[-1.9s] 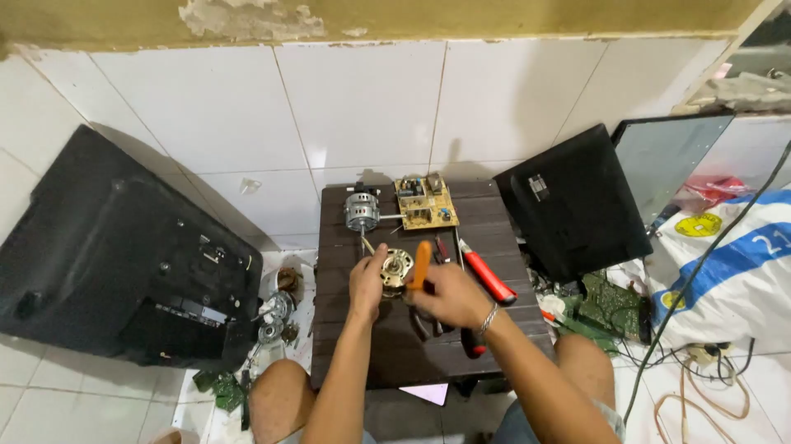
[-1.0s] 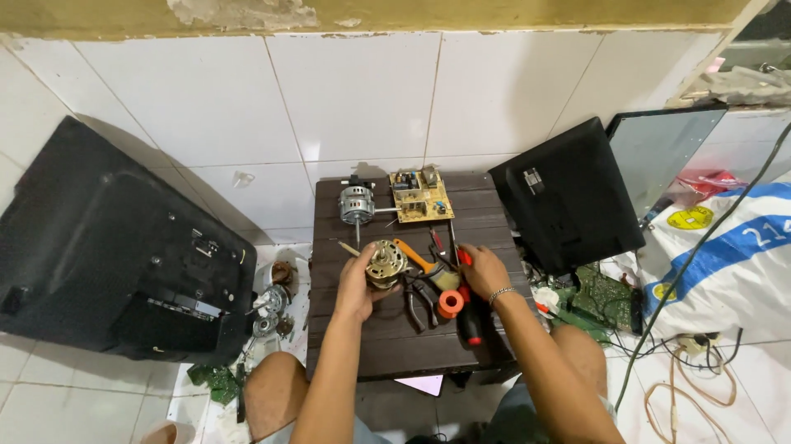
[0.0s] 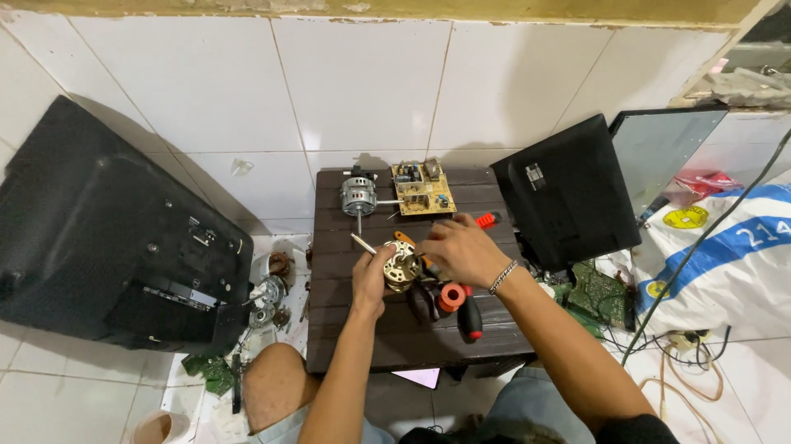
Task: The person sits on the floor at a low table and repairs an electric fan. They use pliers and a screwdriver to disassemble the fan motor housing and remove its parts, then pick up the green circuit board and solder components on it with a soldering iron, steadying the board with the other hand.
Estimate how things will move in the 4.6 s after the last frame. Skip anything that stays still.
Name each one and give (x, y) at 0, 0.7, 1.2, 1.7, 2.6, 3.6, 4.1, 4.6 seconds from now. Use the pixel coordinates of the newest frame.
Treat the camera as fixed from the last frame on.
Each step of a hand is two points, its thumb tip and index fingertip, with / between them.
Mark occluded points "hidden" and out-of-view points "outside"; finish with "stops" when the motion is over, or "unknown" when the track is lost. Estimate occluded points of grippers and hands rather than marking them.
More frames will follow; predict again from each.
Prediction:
red utility knife: (470, 227) (482, 236) (477, 232) (476, 237) (475, 221) (472, 242) (471, 240) (480, 247)

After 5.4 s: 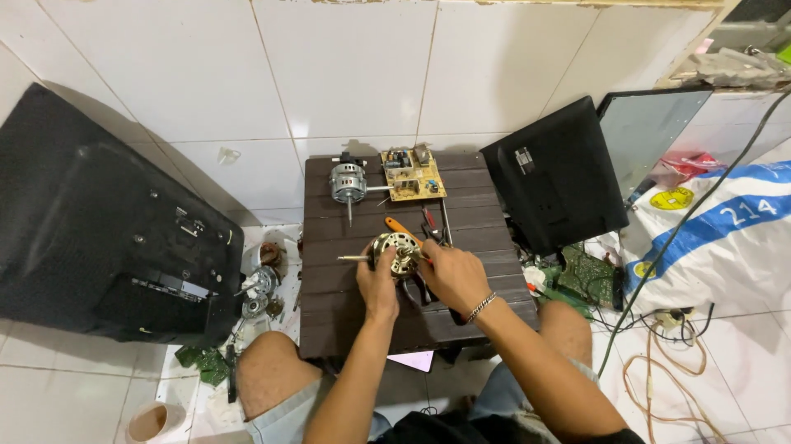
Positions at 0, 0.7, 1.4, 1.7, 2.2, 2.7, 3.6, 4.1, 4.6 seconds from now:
red utility knife: (429, 261) (426, 259) (427, 254) (429, 260) (467, 273) (465, 270) (461, 284) (467, 287) (461, 268)

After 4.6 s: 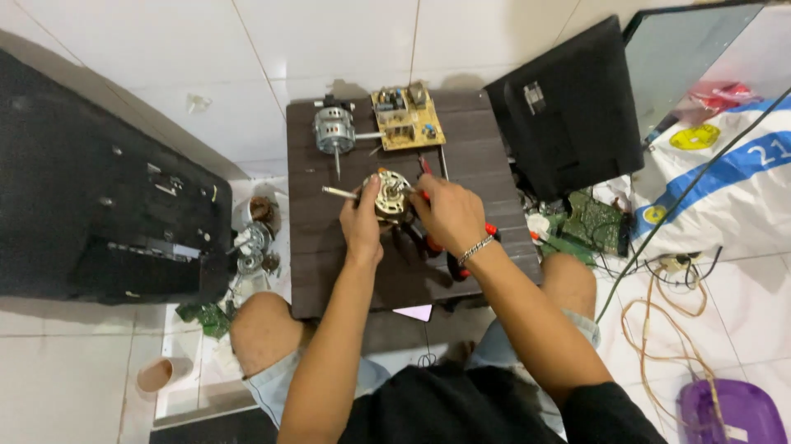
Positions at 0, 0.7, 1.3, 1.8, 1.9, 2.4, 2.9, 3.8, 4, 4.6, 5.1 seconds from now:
brass-colored fan motor: (389, 196) (380, 210) (367, 217) (381, 211) (381, 210) (382, 217) stops
red utility knife: (457, 213) (446, 218) (442, 210) (453, 192) (450, 187) (449, 172) (448, 172) (444, 171) (446, 163) (450, 172) (452, 181)
left hand: (379, 175)/(372, 182) (383, 201)/(360, 196) (357, 188)/(359, 194) (367, 185)/(368, 193) (372, 182)/(374, 192) (378, 183)/(377, 193) (379, 187)/(380, 197) (379, 183)/(379, 193) (380, 186)/(376, 194) (382, 189)/(378, 195) (385, 190)/(384, 195)
right hand: (416, 199)/(423, 198) (404, 201)/(413, 201) (377, 202)/(391, 211) (397, 198)/(400, 197) (391, 196)/(394, 195) (392, 194)/(396, 189) (393, 200)/(400, 198) (388, 198)/(397, 197) (391, 197)/(403, 194) (394, 203)/(404, 199) (399, 203)/(405, 202)

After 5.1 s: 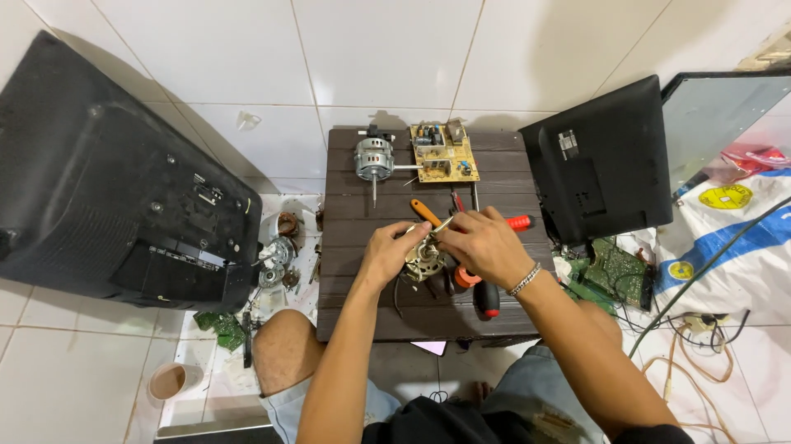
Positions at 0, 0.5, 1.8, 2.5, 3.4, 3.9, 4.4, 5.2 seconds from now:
brass-colored fan motor: (423, 257) (421, 257) (417, 256) (397, 246) (401, 239) (407, 247) (396, 240) (398, 244)
orange-handled paintbrush: (426, 215) (426, 215) (426, 215) (426, 215) (424, 255) (452, 218) (480, 240) (445, 216)
red utility knife: (501, 227) (503, 241) (489, 260) (491, 209) (501, 228) (501, 228) (501, 228) (497, 221)
left hand: (429, 227)/(425, 231) (427, 227)/(423, 230) (406, 237)/(409, 230) (382, 222)/(379, 231) (394, 220)/(383, 225) (398, 227)/(389, 230) (374, 226)/(376, 228) (380, 223)/(385, 228)
right hand: (441, 242)/(447, 241) (435, 244)/(439, 241) (452, 256)/(457, 241) (458, 229)/(461, 220) (414, 253)/(411, 242) (424, 229)/(421, 213) (455, 247)/(452, 248) (490, 232)/(499, 221)

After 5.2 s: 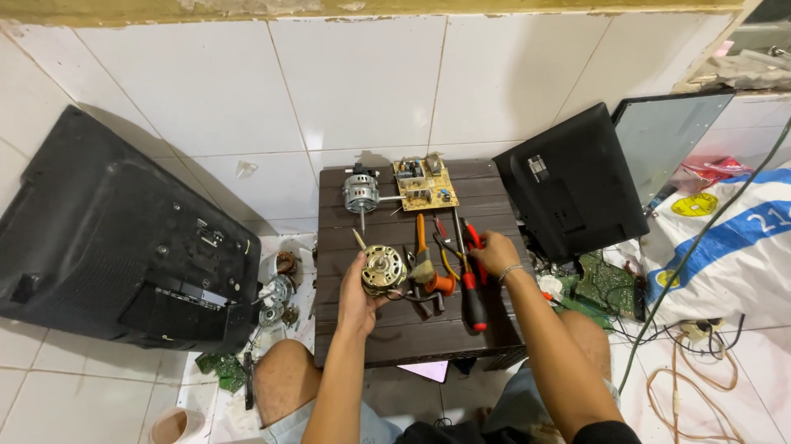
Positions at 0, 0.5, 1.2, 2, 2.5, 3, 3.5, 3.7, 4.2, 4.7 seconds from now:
red utility knife: (476, 242) (435, 258) (448, 265) (454, 264) (462, 259) (462, 255) (463, 257) (463, 255) (464, 261) (470, 261)
left hand: (364, 251)/(370, 256) (367, 258)/(363, 254) (375, 260)/(367, 255) (378, 255)/(369, 252) (379, 256)/(370, 254) (378, 252)/(371, 252) (380, 253)/(375, 253) (379, 252)/(374, 253) (372, 250)/(369, 252) (380, 252)/(376, 253)
right hand: (471, 253)/(479, 242) (427, 275)/(418, 252) (408, 274)/(400, 258) (410, 272)/(406, 258) (412, 267)/(401, 255) (414, 264)/(404, 254) (416, 262)/(407, 252) (416, 259)/(406, 251) (417, 263)/(406, 254) (422, 263)/(412, 253)

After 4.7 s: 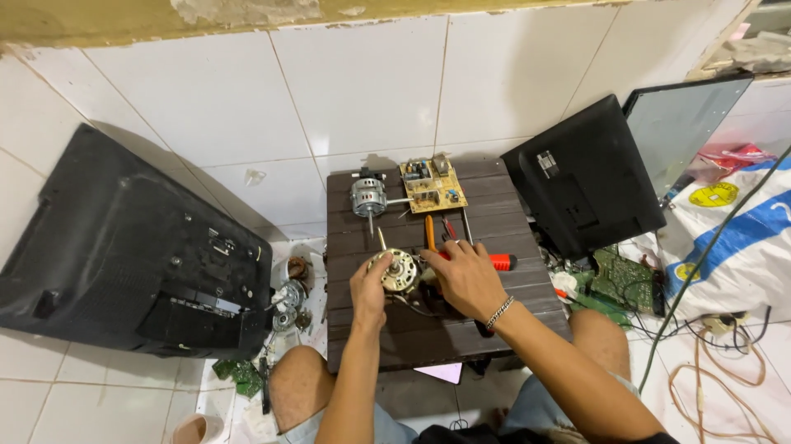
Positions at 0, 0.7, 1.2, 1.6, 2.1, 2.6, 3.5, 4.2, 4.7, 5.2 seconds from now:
right hand: (435, 265)/(424, 254) (430, 262)/(418, 255) (428, 260)/(417, 252) (429, 259)/(428, 257) (417, 255)/(426, 264) (422, 262)/(425, 264) (416, 254)/(423, 255) (419, 258)/(424, 258) stops

